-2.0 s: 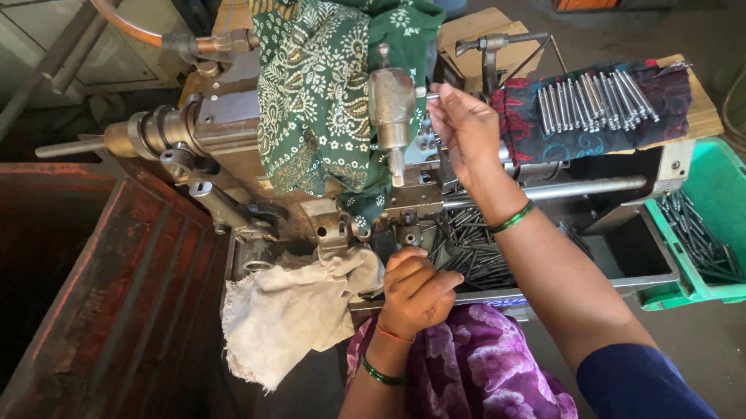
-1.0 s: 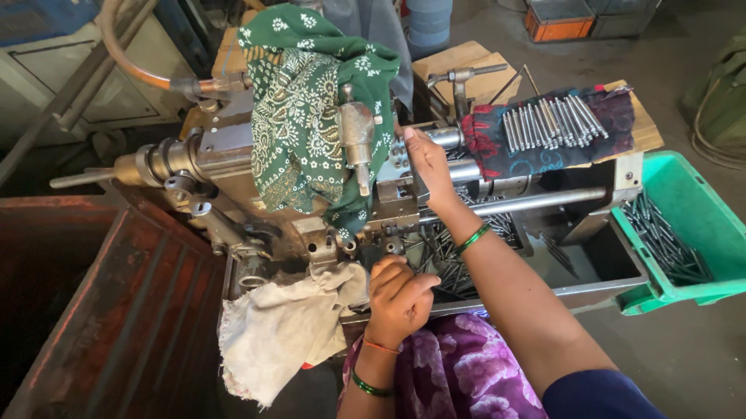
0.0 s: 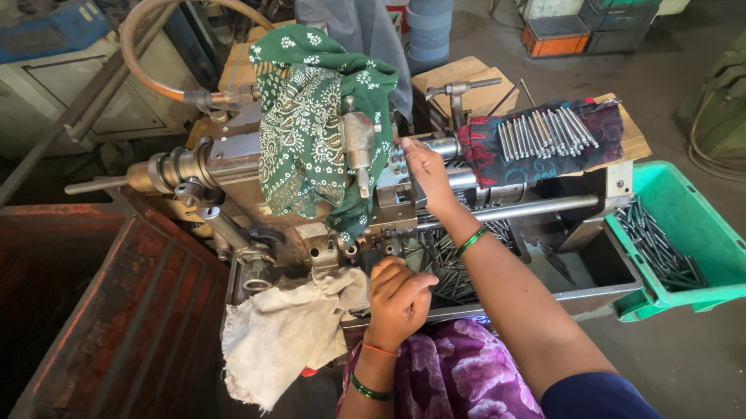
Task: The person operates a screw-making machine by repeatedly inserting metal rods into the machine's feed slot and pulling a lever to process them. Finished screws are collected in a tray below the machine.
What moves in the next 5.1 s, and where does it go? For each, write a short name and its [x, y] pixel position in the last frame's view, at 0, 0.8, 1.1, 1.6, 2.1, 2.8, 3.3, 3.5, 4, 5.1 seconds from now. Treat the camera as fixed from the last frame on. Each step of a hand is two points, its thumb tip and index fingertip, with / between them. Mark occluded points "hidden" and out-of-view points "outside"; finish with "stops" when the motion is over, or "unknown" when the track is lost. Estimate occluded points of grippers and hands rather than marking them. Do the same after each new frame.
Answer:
right hand: [406, 143]/[398, 158] [405, 144]/[389, 136] [405, 144]/[389, 134] [405, 143]/[389, 135] [405, 144]/[388, 136] [407, 141]/[393, 136] [565, 93]/[571, 101] [574, 101]/[578, 102] [579, 98]/[588, 96] [443, 278]/[443, 272]

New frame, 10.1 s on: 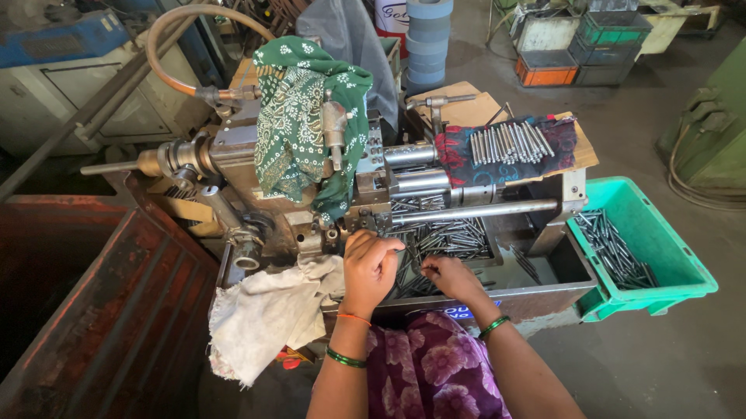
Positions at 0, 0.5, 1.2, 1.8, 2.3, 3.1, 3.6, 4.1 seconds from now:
machine lever with dark handle: [353, 239] [353, 238] [355, 244] [358, 247] stops
left hand: [390, 247]/[398, 245] [389, 248]/[397, 248] [392, 256]/[400, 255] [400, 263]/[404, 259] stops
right hand: [423, 272]/[423, 267] [423, 272]/[423, 267] [425, 265]/[427, 258] [410, 164]/[415, 164] [396, 131]/[394, 123] [412, 119]/[406, 122] [398, 137]/[387, 138] [394, 137]/[398, 162]

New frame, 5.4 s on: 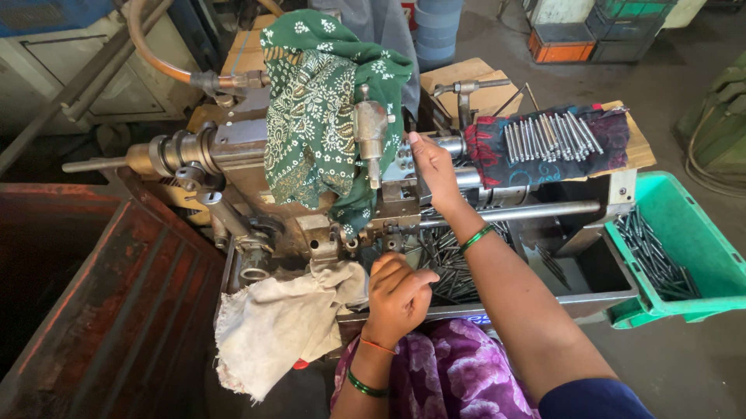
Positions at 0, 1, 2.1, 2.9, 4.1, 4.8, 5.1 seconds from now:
right hand: [413, 137]/[400, 147] [413, 138]/[405, 153] [413, 139]/[401, 149] [413, 140]/[412, 161] stops

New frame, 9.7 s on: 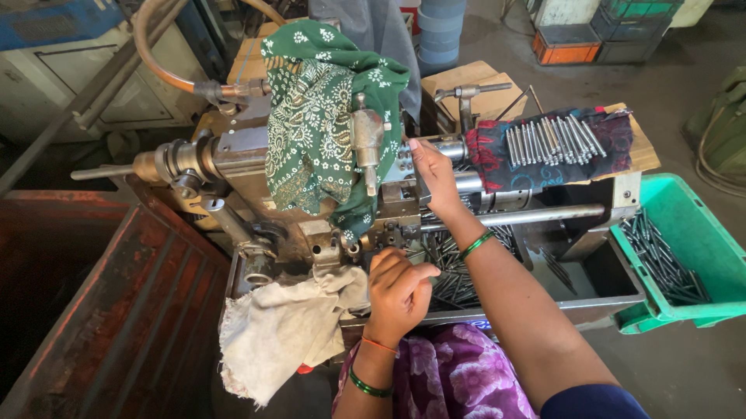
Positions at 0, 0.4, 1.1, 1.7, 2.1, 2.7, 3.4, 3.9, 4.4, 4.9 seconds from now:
short steel rod: [509, 148] [509, 148] [509, 148] [509, 148] hidden hidden [474, 130] [405, 130] hidden hidden
right hand: [413, 144]/[412, 164] [413, 144]/[410, 162] [412, 144]/[410, 160] [437, 153]/[443, 148] [505, 128]/[520, 128] [503, 131]/[517, 123] [470, 135]/[475, 130] [406, 137]/[404, 142] [403, 131]/[397, 136] [414, 129]/[413, 140]

